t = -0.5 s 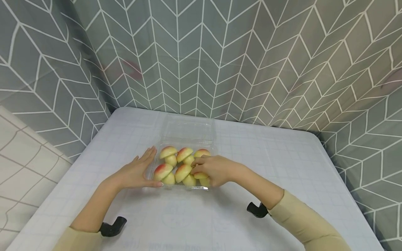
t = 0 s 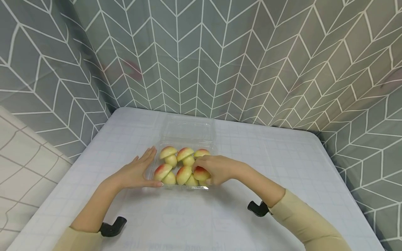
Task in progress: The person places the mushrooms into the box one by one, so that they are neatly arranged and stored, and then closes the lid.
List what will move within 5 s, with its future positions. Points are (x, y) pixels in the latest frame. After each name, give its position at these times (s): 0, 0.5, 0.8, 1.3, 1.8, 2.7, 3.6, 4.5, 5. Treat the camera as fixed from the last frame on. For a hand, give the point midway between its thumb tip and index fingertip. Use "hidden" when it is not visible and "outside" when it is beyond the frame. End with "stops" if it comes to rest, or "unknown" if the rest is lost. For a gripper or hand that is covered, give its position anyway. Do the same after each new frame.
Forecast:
right hand: (198, 178) (181, 176) (181, 177) (180, 176) (178, 172) (203, 175) (203, 173) (204, 169) (207, 157)

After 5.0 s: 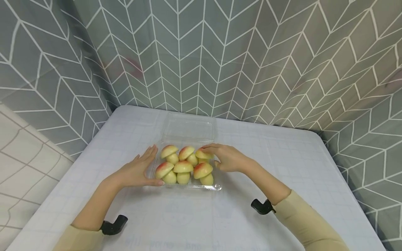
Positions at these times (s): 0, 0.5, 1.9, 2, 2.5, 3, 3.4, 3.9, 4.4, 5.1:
clear plastic hinged box lid: (189, 128) (189, 128) (189, 128) (190, 128) (188, 126) (187, 146) (187, 161) stops
right hand: (208, 156) (211, 153) (220, 126) (222, 125) (233, 116) (224, 138) (218, 154) (219, 167) (217, 177) (217, 177)

